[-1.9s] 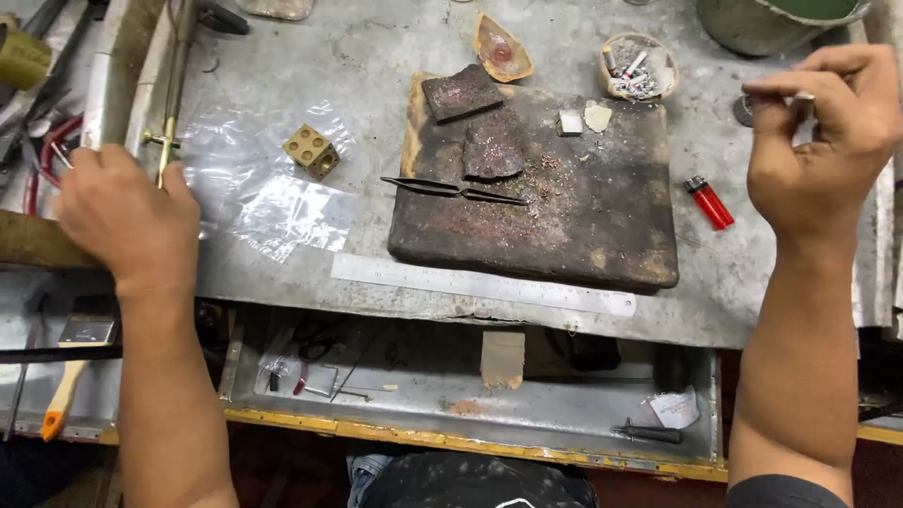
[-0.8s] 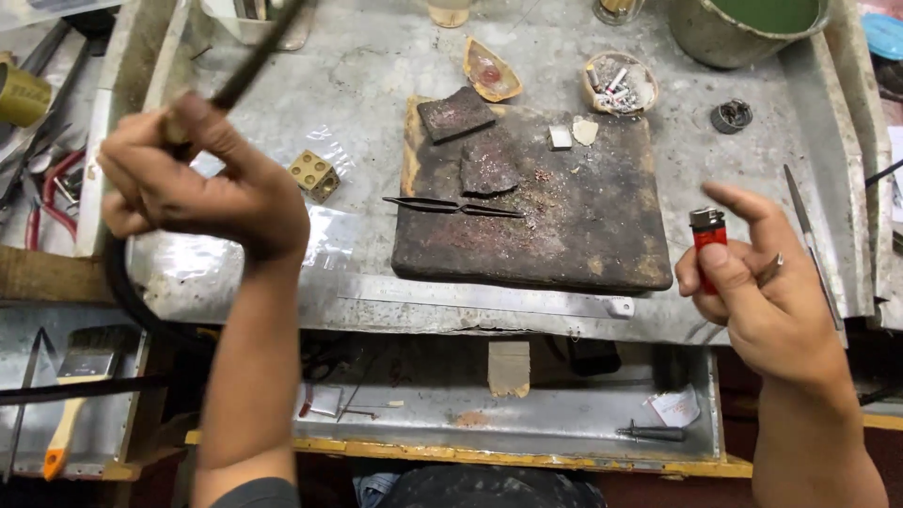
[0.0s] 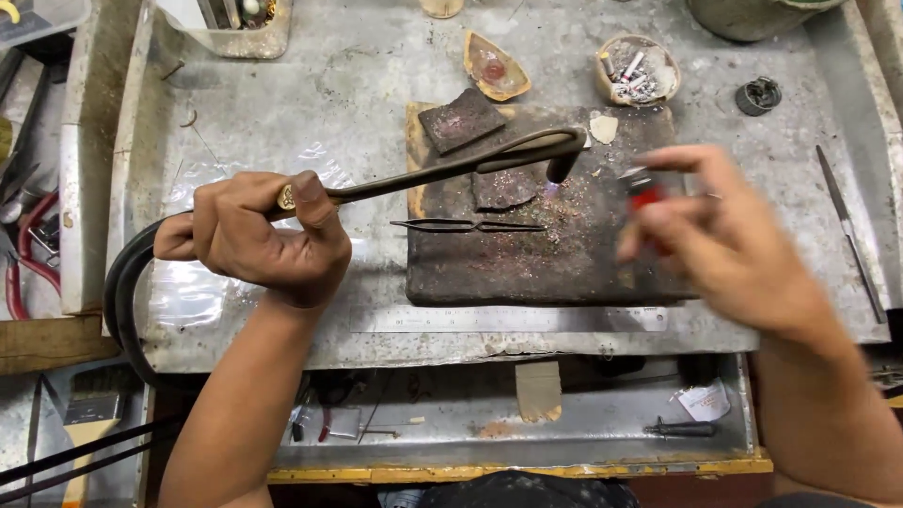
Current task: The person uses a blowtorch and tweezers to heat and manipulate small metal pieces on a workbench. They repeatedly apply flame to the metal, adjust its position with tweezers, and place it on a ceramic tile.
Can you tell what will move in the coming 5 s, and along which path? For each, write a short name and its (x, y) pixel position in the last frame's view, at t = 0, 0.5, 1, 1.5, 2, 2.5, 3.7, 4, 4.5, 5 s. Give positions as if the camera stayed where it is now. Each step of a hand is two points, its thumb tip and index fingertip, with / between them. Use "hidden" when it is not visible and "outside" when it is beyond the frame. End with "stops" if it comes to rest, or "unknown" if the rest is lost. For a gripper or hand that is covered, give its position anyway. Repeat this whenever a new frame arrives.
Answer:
brass blowtorch with black hose: (381, 186) (410, 194) (418, 191) (428, 203) (425, 187) (437, 204) (424, 206) (423, 207) (428, 207) (435, 208)
red lighter: (649, 209) (730, 191) stops
long silver tweezers: (698, 199) (794, 171) (670, 165) (668, 170) (667, 159) stops
left hand: (295, 175)/(291, 199) (324, 177)/(319, 198) (332, 166)/(320, 193) (339, 178)/(326, 195) (346, 162)/(329, 183) (355, 189)/(344, 196) (342, 192)/(325, 193) (339, 192)/(325, 195) (345, 197)/(333, 190) (350, 198)/(334, 194)
right hand: (650, 213)/(637, 175) (848, 117)/(802, 127) (651, 181)/(669, 158) (646, 187)/(668, 166) (645, 171)/(668, 157) stops

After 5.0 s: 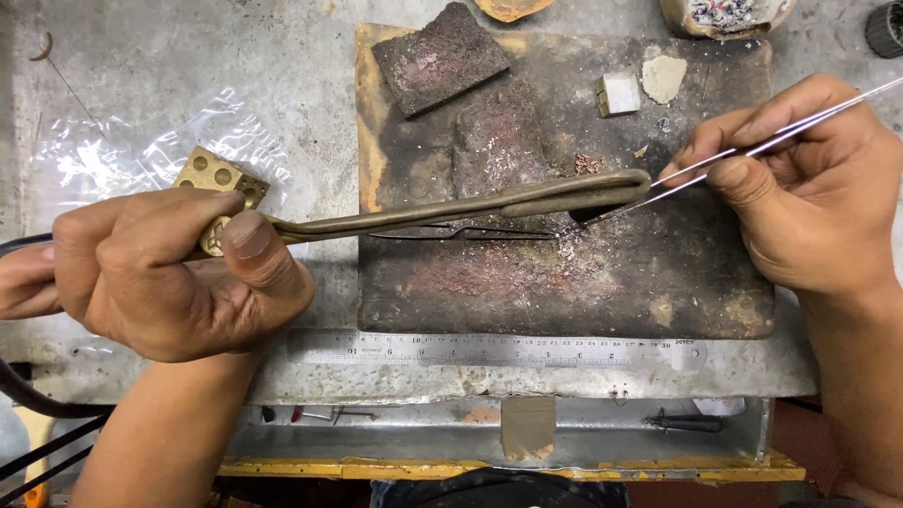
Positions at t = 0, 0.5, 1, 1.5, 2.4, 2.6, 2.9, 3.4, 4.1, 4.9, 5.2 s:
brass blowtorch with black hose: (384, 219) (388, 226) (375, 215) (345, 203) (261, 202) (268, 203) (268, 202) (270, 199) (272, 197) (359, 236) (368, 245)
long silver tweezers: (746, 150) (746, 152) (745, 151) (752, 150) (695, 96) (692, 97) (692, 97) (689, 99) (691, 99) (735, 120) (731, 118)
left hand: (236, 219)/(217, 205) (240, 223)/(228, 213) (230, 208)/(215, 199) (177, 199)/(167, 191) (65, 208)/(83, 196) (78, 204)/(85, 197) (86, 210)/(82, 188) (93, 199)/(93, 180) (95, 193)/(110, 185) (192, 241)/(190, 207) (216, 237)/(209, 215)
right hand: (714, 160)/(757, 141) (714, 161)/(758, 139) (712, 158)/(757, 141) (728, 160)/(768, 137) (654, 118)/(699, 88) (653, 119)/(698, 86) (650, 121)/(693, 86) (648, 121)/(691, 89) (649, 123)/(692, 92) (722, 132)/(746, 100) (710, 137)/(732, 105)

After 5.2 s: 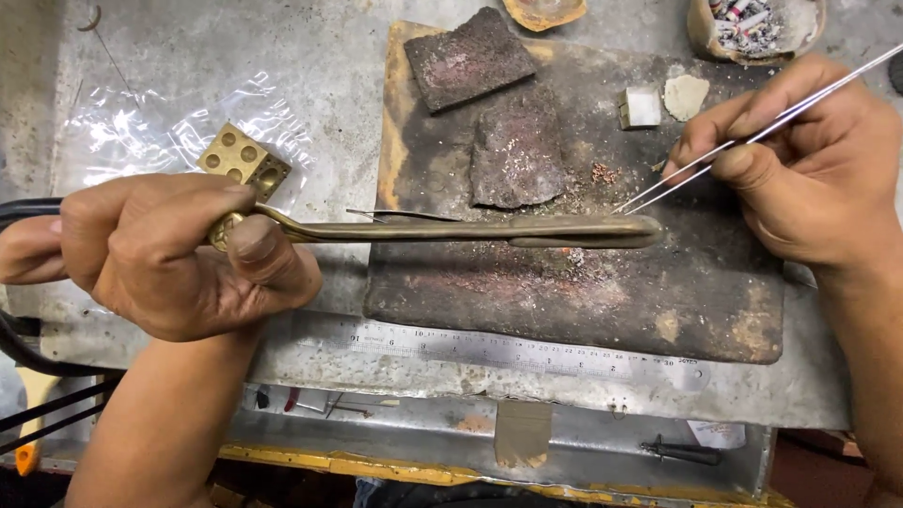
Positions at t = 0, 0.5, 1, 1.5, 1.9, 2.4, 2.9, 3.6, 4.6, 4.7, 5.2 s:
brass blowtorch with black hose: (384, 231) (378, 229) (370, 226) (377, 235) (374, 240) (370, 238) (372, 237) (372, 240) (361, 193) stops
long silver tweezers: (751, 138) (745, 137) (741, 140) (738, 144) stops
left hand: (239, 208)/(235, 186) (231, 209)/(227, 189) (231, 213)/(212, 190) (239, 225)/(221, 191) (241, 222)/(212, 196) (244, 225)/(213, 196) (254, 225)/(215, 196) (253, 228)/(216, 196) (230, 180)/(233, 184) (230, 173)/(232, 194) (229, 178)/(232, 175)

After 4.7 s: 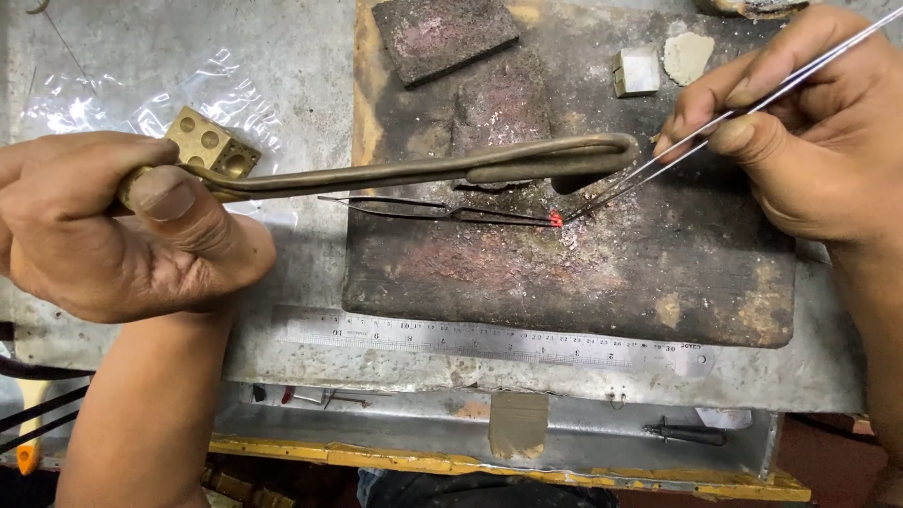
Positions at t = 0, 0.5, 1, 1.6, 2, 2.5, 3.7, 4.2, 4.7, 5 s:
brass blowtorch with black hose: (330, 178) (331, 176) (344, 219) (345, 222) (345, 221) stops
left hand: (176, 161)/(191, 184) (172, 167)/(188, 163) (195, 216)/(162, 186) (203, 208)/(167, 181) (188, 211)/(166, 177) (195, 208)/(164, 182) (195, 215)/(169, 186) (190, 213)/(167, 178) (219, 202)/(182, 181) (220, 208)/(191, 178)

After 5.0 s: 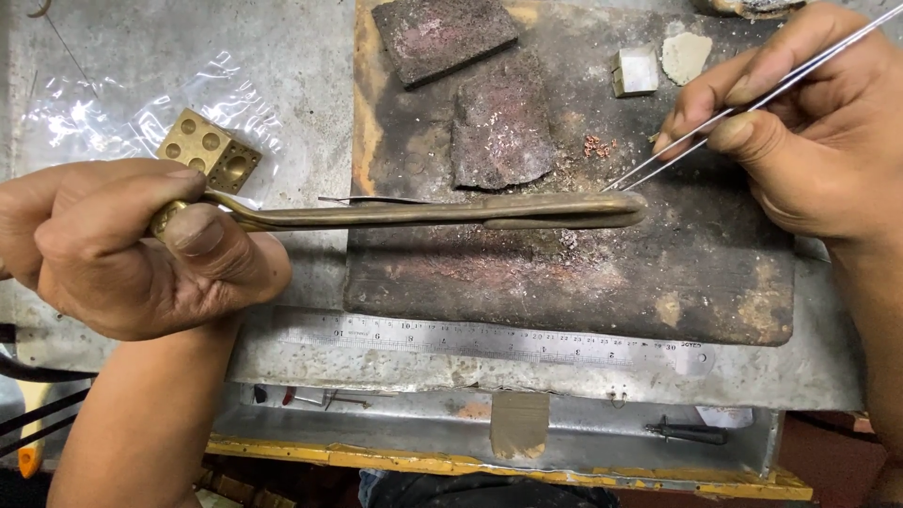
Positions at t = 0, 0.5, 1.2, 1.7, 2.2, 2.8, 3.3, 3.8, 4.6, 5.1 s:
brass blowtorch with black hose: (348, 216) (350, 216) (351, 214) (333, 196) (324, 149) (403, 249) (391, 254) outside outside outside
long silver tweezers: (742, 110) (742, 109) (743, 109) (749, 108) (750, 94) (736, 102) (729, 107) (707, 97) (779, 76) (751, 88)
left hand: (221, 209)/(191, 179) (203, 200)/(168, 171) (191, 200)/(171, 172) (151, 193)/(167, 151) (108, 116)/(149, 134) (277, 239)/(229, 199) (260, 237)/(231, 202) outside (111, 432)/(158, 398) unknown
right hand: (726, 125)/(755, 88) (726, 121)/(755, 88) (728, 123)/(755, 86) (729, 121)/(757, 82) (779, 85)/(764, 63) (728, 115)/(748, 84) (717, 116)/(739, 79) (697, 102)/(716, 69) (754, 82)/(756, 66) (729, 92)/(738, 76)

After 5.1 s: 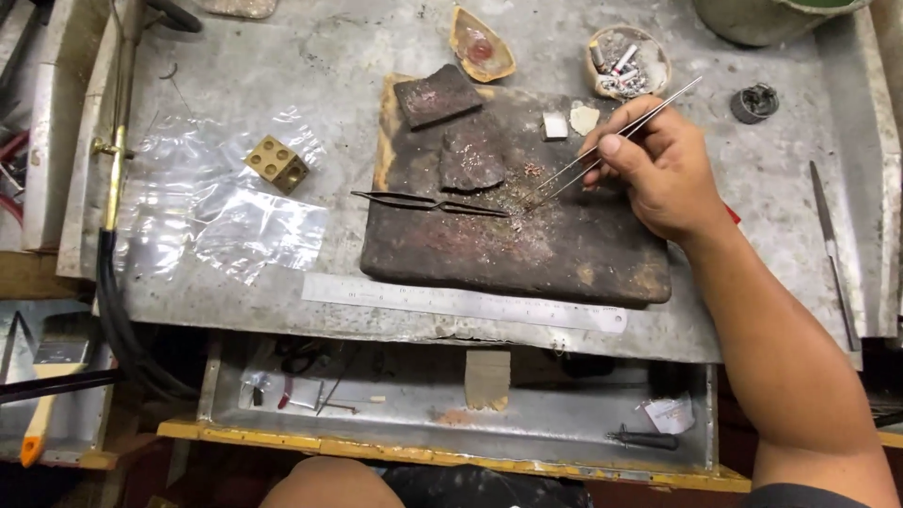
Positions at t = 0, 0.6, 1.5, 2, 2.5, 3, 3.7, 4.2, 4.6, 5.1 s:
long silver tweezers: (615, 140) (618, 145) (630, 149) (626, 147) (633, 147) (633, 150) (631, 152) stops
right hand: (603, 142)/(609, 134) (608, 153)/(613, 143) (621, 158)/(630, 146) (612, 151)/(624, 147) (621, 150)/(635, 137) (626, 149)/(643, 138) (621, 153)/(640, 140) (615, 165)/(632, 151) stops

